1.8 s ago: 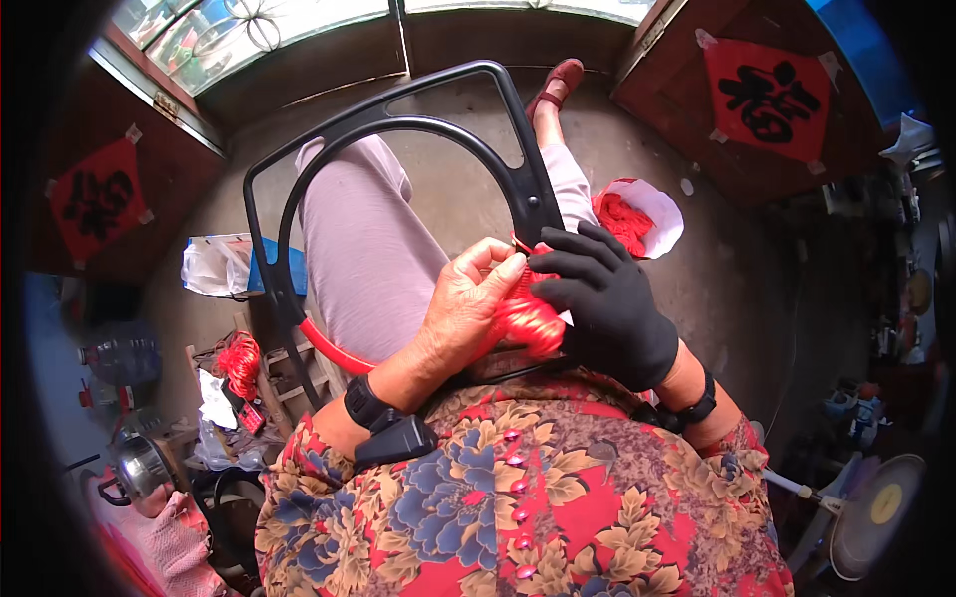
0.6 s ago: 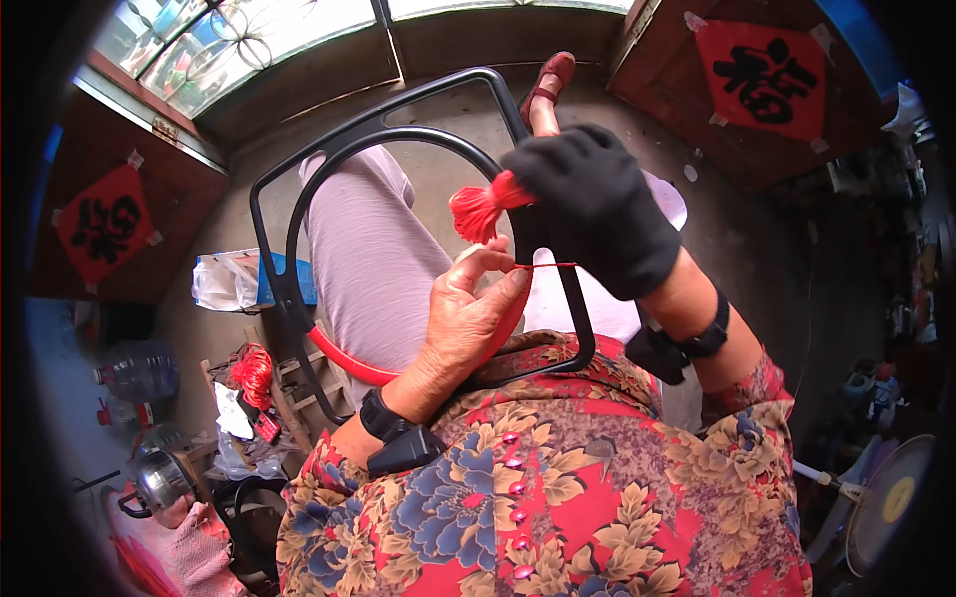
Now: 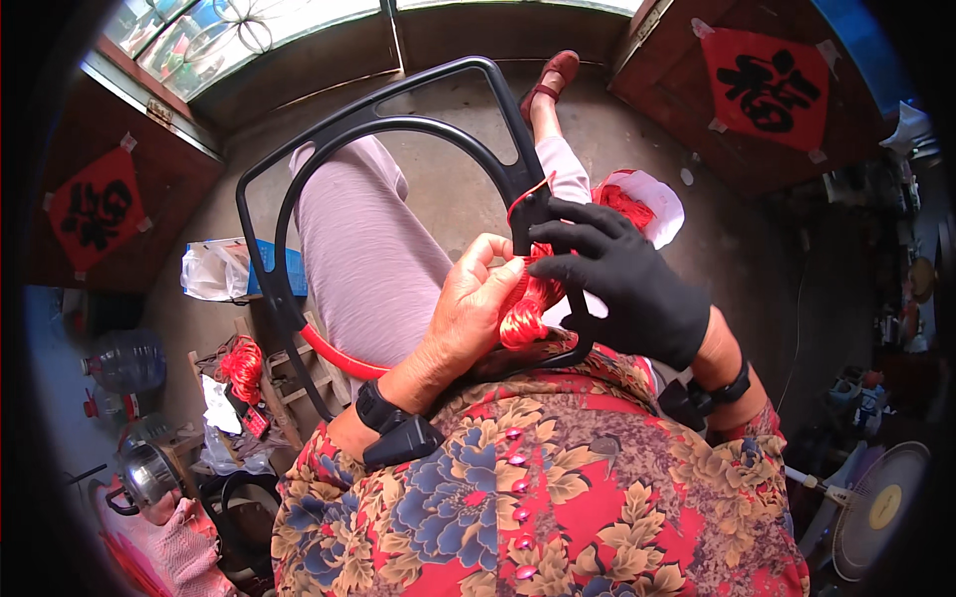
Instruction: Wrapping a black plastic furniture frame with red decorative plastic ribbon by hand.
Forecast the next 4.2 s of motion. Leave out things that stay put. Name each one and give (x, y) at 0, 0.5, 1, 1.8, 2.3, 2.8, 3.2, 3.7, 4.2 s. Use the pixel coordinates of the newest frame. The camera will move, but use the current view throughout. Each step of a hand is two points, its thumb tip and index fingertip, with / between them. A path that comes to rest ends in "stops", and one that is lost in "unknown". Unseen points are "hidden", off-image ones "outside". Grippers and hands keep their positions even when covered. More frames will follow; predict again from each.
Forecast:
bundle of red plastic ribbon: (529, 301) (745, 247) (735, 222) (527, 286) (570, 297) (790, 264) (601, 111) (475, 189) (520, 272)
left hand: (519, 256)/(525, 259) (510, 253)/(517, 256) (509, 251)/(516, 252) (516, 257)/(523, 256) (506, 249)/(513, 253) (509, 252)/(520, 254) (512, 255)/(513, 254) (517, 262)/(509, 234) (514, 248)/(518, 250)
right hand: (576, 304)/(545, 271) (754, 259)/(727, 243) (747, 223)/(740, 210) (573, 274)/(546, 237) (579, 312)/(554, 267) (812, 256)/(795, 234) (617, 163)/(626, 100) (506, 232)/(488, 221) (572, 252)/(543, 195)

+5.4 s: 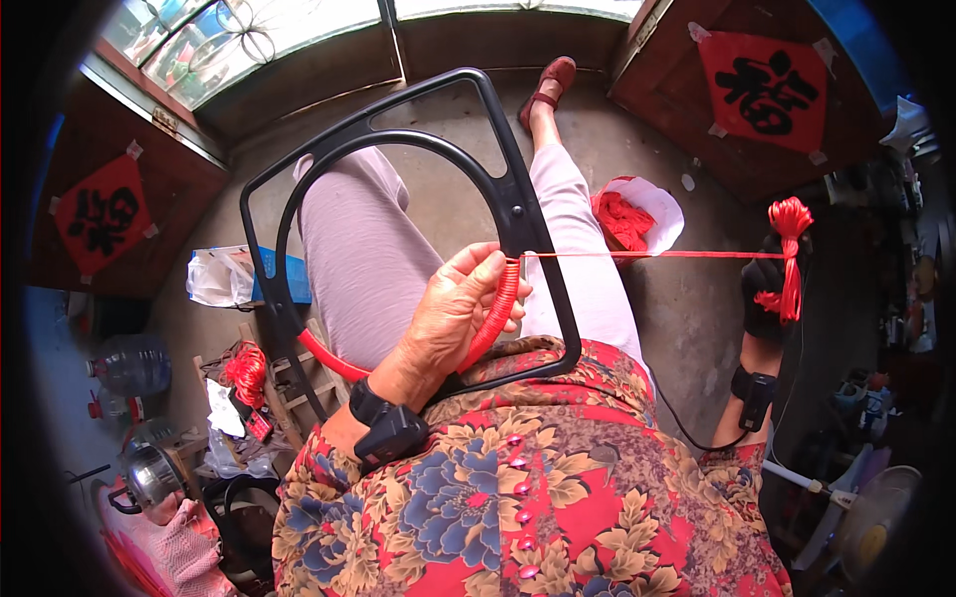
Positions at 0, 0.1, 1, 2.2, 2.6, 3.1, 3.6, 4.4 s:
bundle of red plastic ribbon: (787, 257) (783, 232) (521, 295) (742, 240) (509, 187) (508, 270) (589, 289) (653, 133)
left hand: (494, 256)/(509, 257) (492, 256)/(503, 257) (505, 257)/(516, 262) (501, 261)/(508, 264) (511, 272)/(513, 272) (508, 269)/(509, 256) (494, 262)/(502, 265) (500, 261)/(503, 265)
right hand: (798, 258)/(786, 236) (794, 245)/(783, 219) (556, 284)/(526, 257) (765, 223)/(754, 199) (555, 184)/(534, 145) (528, 231)/(505, 209) (593, 312)/(565, 257) (659, 122)/(654, 97)

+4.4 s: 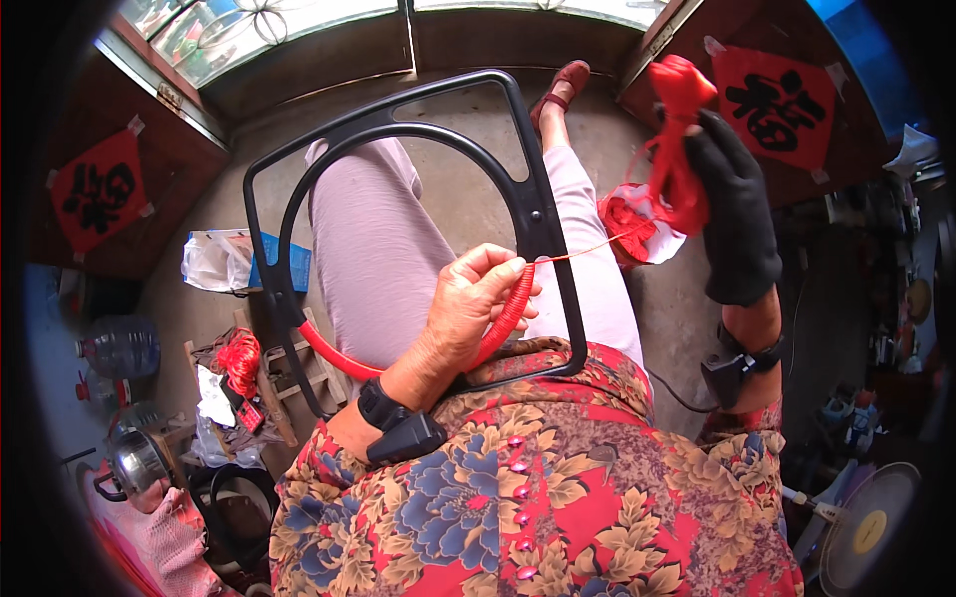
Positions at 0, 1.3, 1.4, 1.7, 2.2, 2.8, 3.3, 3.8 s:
bundle of red plastic ribbon: (678, 145) (529, 306) (527, 308) (673, 272) (728, 264) (506, 156) (478, 175) (507, 303)
left hand: (517, 259)/(518, 264) (519, 255)/(528, 256) (519, 256)/(526, 257) (519, 259)/(536, 267) (519, 267)/(529, 272) (521, 265)/(525, 273) (514, 263)/(523, 264) (483, 223)/(502, 226)
right hand: (686, 135)/(680, 109) (569, 313)/(545, 288) (568, 316)/(543, 293) (718, 236)/(668, 226) (753, 230)/(718, 233) (506, 136)/(512, 110) (518, 220)/(507, 180) (531, 295)/(520, 272)

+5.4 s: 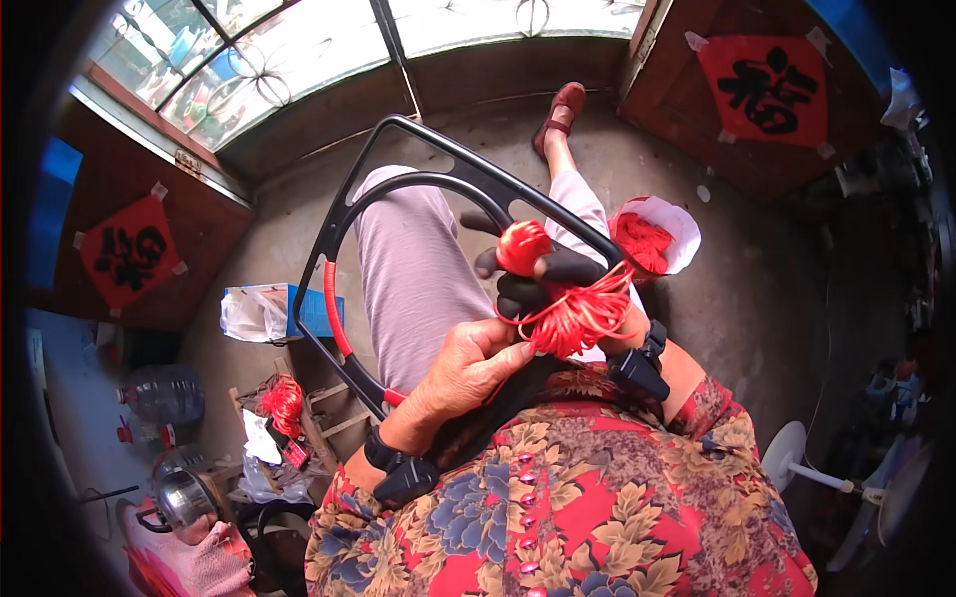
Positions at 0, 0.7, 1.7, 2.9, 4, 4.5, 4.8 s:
black plastic furniture frame: (441, 284) (390, 304) (426, 276) (410, 286) (415, 287) (389, 296) (399, 292)
bundle of red plastic ribbon: (565, 293) (694, 307) (542, 276) (584, 237) (512, 250) (604, 244) (638, 291)
left hand: (530, 348)/(541, 341) (470, 288)/(479, 292) (532, 325)/(536, 319) (498, 306)/(497, 305) (502, 307)/(501, 316) (466, 296)/(472, 307) (468, 283)/(476, 285)
right hand: (547, 246)/(489, 233) (725, 276)/(693, 271) (534, 226)/(471, 228) (580, 227)/(575, 213) (542, 246)/(527, 224) (621, 211)/(594, 215) (653, 262)/(624, 277)

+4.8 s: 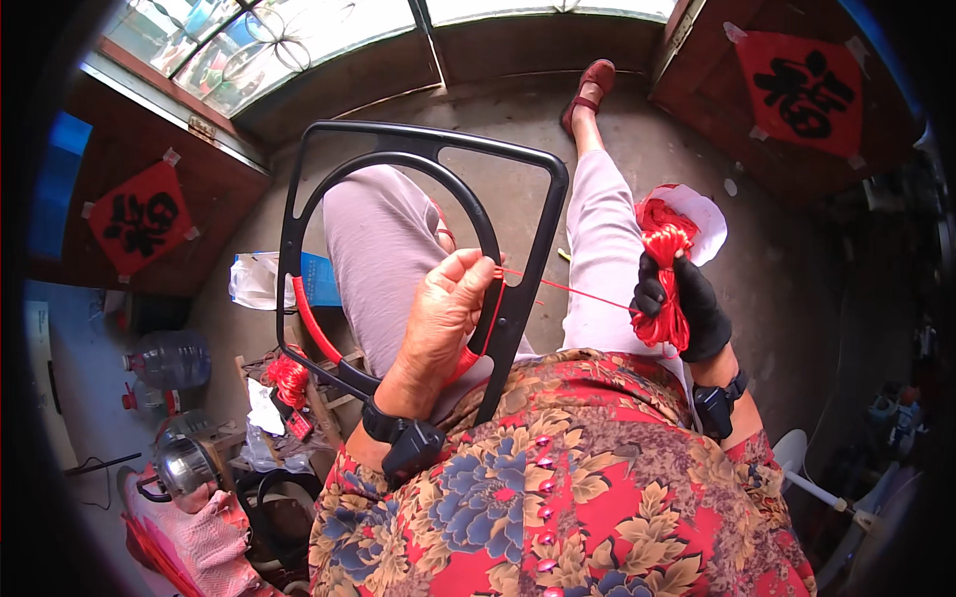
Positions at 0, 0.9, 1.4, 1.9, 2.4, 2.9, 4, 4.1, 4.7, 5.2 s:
black plastic furniture frame: (412, 269) (443, 253) (426, 261) (421, 264) (443, 253) (424, 261) (444, 253) (440, 253) (431, 261) (428, 262)
bundle of red plastic ribbon: (663, 284) (548, 257) (559, 222) (661, 276) (493, 264) (560, 226) (483, 240) (524, 256) (552, 237) (652, 306)
left hand: (486, 263)/(495, 265) (538, 292)/(551, 292) (514, 284)/(520, 294) (494, 273)/(500, 273) (530, 295)/(540, 290) (518, 285)/(528, 296) (534, 288)/(540, 286) (531, 291)/(541, 287) (522, 284)/(527, 295) (502, 272)/(511, 272)
right hand: (681, 254)/(649, 267) (536, 184)/(482, 206) (600, 203)/(573, 193) (673, 243)/(645, 246) (518, 194)/(472, 201) (582, 251)/(576, 224) (531, 197)/(500, 198) (533, 189)/(491, 207) (566, 222)/(543, 204) (672, 286)/(655, 264)

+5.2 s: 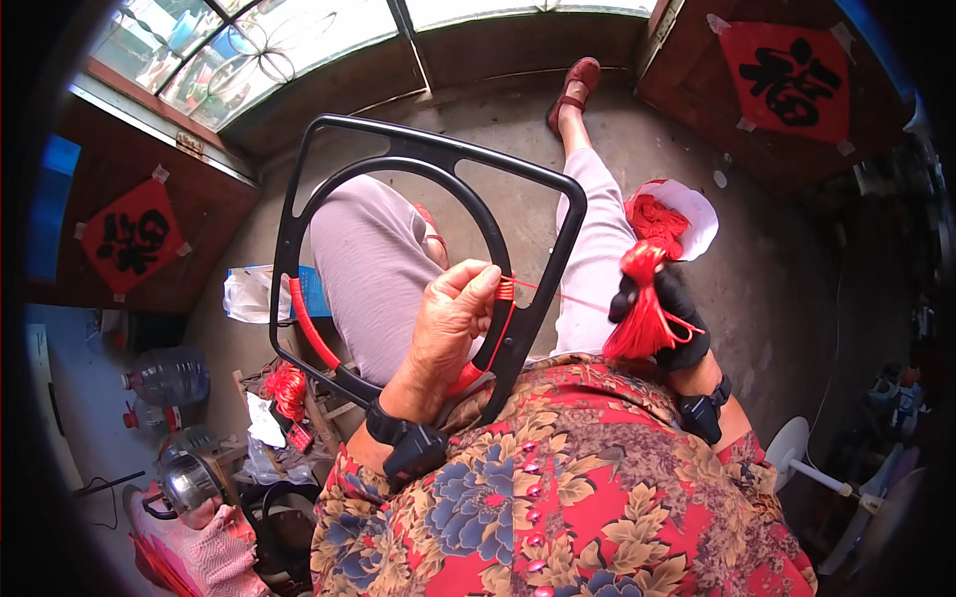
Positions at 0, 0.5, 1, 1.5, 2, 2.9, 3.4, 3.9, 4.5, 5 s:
bundle of red plastic ribbon: (644, 303) (601, 212) (525, 260) (554, 238) (697, 273) (687, 238) (446, 255) (505, 250) (685, 251) (442, 234)
left hand: (490, 276)/(499, 276) (504, 287)/(512, 290) (511, 294)/(525, 286) (484, 289)/(495, 300) (484, 282)/(490, 278) (473, 277)/(483, 284) (500, 295)/(514, 300) (494, 291)/(504, 290) (461, 270)/(472, 274) (484, 283)/(494, 280)
right hand: (662, 282)/(645, 261) (606, 198)/(602, 189) (515, 200)/(457, 219) (577, 228)/(551, 214) (700, 251)/(682, 231) (689, 193)/(671, 192) (489, 225)/(466, 209) (514, 228)/(487, 224) (691, 241)/(666, 236) (490, 205)/(473, 195)

